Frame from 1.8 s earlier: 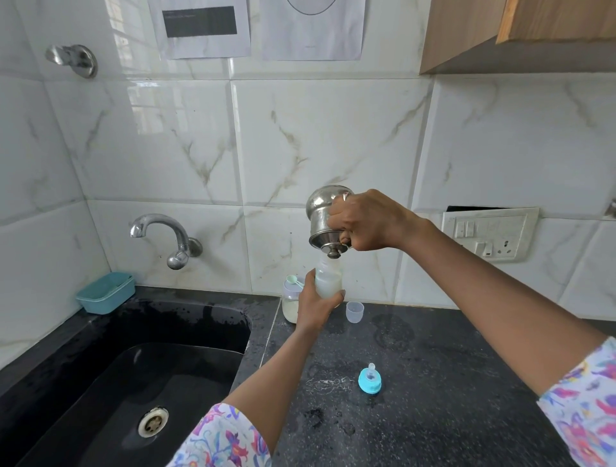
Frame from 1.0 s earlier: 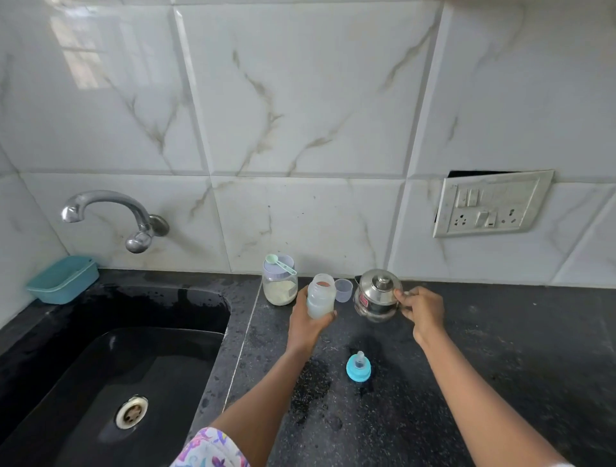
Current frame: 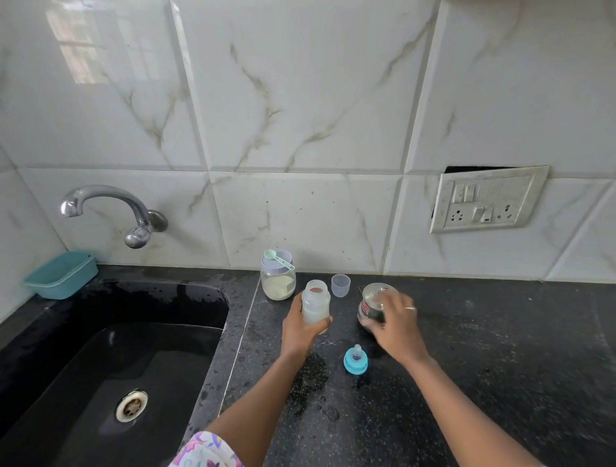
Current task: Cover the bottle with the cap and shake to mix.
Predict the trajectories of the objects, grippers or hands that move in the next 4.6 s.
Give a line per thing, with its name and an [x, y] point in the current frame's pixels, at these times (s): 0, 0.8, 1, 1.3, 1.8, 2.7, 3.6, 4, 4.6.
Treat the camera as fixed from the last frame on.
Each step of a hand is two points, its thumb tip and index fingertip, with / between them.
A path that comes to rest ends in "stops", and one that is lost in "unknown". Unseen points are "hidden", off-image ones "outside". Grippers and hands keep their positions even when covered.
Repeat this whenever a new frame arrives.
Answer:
translucent baby bottle: [316, 303] [302, 310] [302, 308] [307, 306] [312, 291] [321, 276] [335, 279] [324, 300] [304, 321]
blue screw ring with nipple: [355, 360] [318, 278] [305, 277] [310, 275] [319, 261] [323, 244] [335, 247] [325, 280] [305, 302]
left hand: [334, 320]/[314, 293] [317, 327]/[303, 294] [318, 322]/[306, 293] [322, 319]/[314, 288] [326, 304]/[322, 279] [334, 290]/[330, 274] [349, 291]/[347, 272] [348, 305]/[327, 295] [320, 323]/[303, 308]
right hand: [363, 319]/[373, 298] [322, 295]/[318, 271] [312, 292]/[302, 263] [316, 287]/[302, 269] [304, 263]/[329, 256] [306, 246]/[310, 237] [318, 249]/[321, 244] [312, 274]/[319, 271] [339, 292]/[330, 288]

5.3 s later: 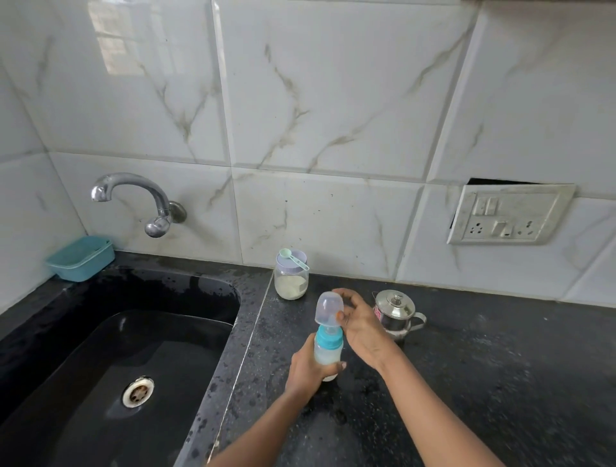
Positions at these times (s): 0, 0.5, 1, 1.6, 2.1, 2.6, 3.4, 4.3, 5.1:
translucent baby bottle: [327, 357] [332, 374] [331, 376] [332, 378] [332, 377] [332, 378] [331, 380] [341, 365] [339, 345]
blue screw ring with nipple: [329, 337] [332, 359] [332, 359] [331, 363] [332, 362] [333, 361] [331, 360] [352, 332] [369, 338]
clear plastic bottle cap: [329, 309] [335, 348] [333, 344] hidden hidden [334, 347] [331, 349] [356, 319] [379, 337]
left hand: [348, 367]/[330, 342] [348, 391]/[331, 355] [348, 394]/[329, 350] [348, 392]/[330, 356] [348, 391]/[329, 362] [347, 394]/[326, 352] [343, 393]/[332, 351] [324, 347]/[324, 340] [298, 355]/[302, 353]
right hand: [328, 313]/[330, 296] [338, 366]/[329, 334] [337, 338]/[325, 322] [319, 340]/[319, 341] [319, 340]/[316, 342] [343, 376]/[333, 332] [319, 318]/[320, 332] [345, 355]/[355, 310] [353, 341]/[366, 328]

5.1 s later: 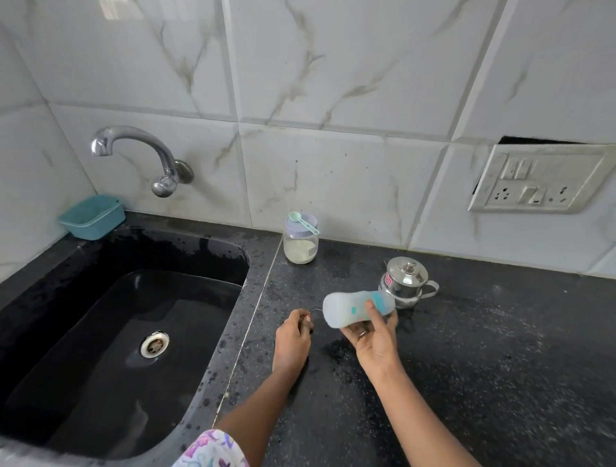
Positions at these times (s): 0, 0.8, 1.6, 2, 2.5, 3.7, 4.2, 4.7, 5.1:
translucent baby bottle: [346, 309] [336, 324] [350, 306] [333, 321] [350, 309] [347, 305] [345, 313] [338, 325] [348, 313]
blue screw ring with nipple: [377, 303] [363, 305] [381, 304] [362, 305] [381, 308] [378, 306] [376, 307] [367, 309] [378, 308]
clear plastic bottle cap: [388, 302] [374, 297] [393, 303] [376, 299] [392, 307] [391, 306] [390, 304] [381, 302] [392, 306]
right hand: [361, 305]/[375, 293] [350, 311]/[371, 291] [364, 303]/[385, 295] [348, 310]/[371, 293] [364, 306]/[383, 298] [361, 301]/[382, 298] [359, 305]/[384, 298] [354, 311]/[377, 299] [363, 307]/[384, 300]

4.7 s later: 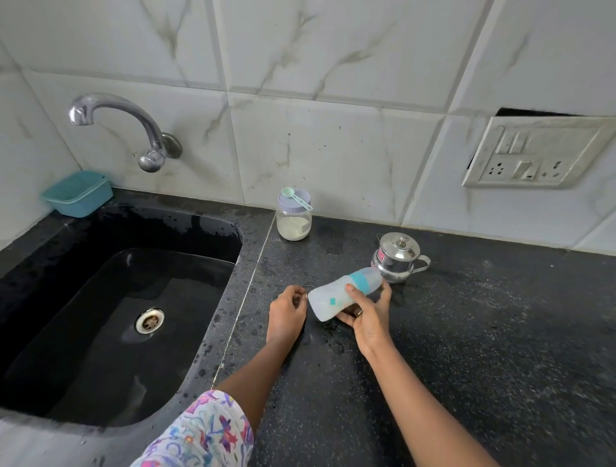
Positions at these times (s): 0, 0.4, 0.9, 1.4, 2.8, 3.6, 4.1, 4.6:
translucent baby bottle: [331, 299] [341, 288] [326, 301] [323, 297] [333, 295] [328, 297] [333, 292] [340, 290]
blue screw ring with nipple: [360, 283] [371, 282] [352, 281] [343, 274] [362, 278] [357, 280] [364, 281] [371, 284]
clear plastic bottle cap: [373, 276] [384, 280] [364, 272] [352, 261] [376, 271] [371, 273] [378, 277] [385, 281]
right hand: [347, 285]/[370, 274] [356, 281]/[377, 275] [336, 292]/[363, 267] [327, 291]/[357, 252] [346, 285]/[373, 266] [342, 288]/[368, 268] [347, 286]/[373, 271] [353, 286]/[380, 275]

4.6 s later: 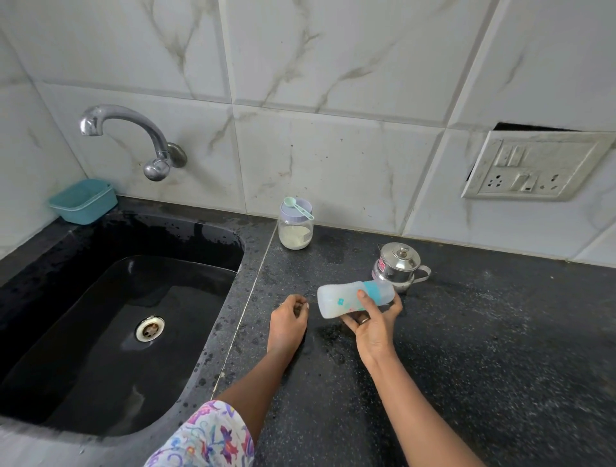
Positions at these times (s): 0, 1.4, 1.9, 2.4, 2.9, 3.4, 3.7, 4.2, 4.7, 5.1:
translucent baby bottle: [341, 299] [330, 309] [331, 309] [341, 299] [346, 296] [338, 301] [342, 298] [334, 304] stops
blue screw ring with nipple: [372, 294] [358, 293] [359, 293] [372, 292] [376, 289] [368, 288] [372, 289] [363, 289] stops
clear plastic bottle cap: [386, 291] [372, 286] [372, 286] [386, 290] [390, 286] [382, 282] [385, 285] [377, 282] stops

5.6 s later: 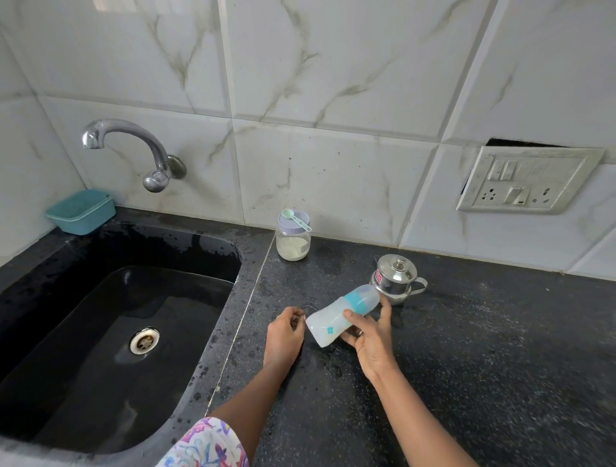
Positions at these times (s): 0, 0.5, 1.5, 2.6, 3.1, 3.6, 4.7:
translucent baby bottle: [329, 322] [335, 317] [338, 313] [341, 311] [334, 316] [337, 296] [336, 313]
blue screw ring with nipple: [356, 303] [365, 305] [368, 302] [371, 305] [362, 301] [365, 275] [364, 299]
clear plastic bottle cap: [370, 295] [378, 300] [382, 298] [385, 303] [375, 294] [380, 265] [377, 294]
right hand: [344, 313]/[368, 290] [349, 311]/[373, 295] [352, 307]/[377, 290] [354, 308]/[380, 295] [346, 310]/[373, 286] [356, 295]/[381, 254] [349, 302]/[368, 288]

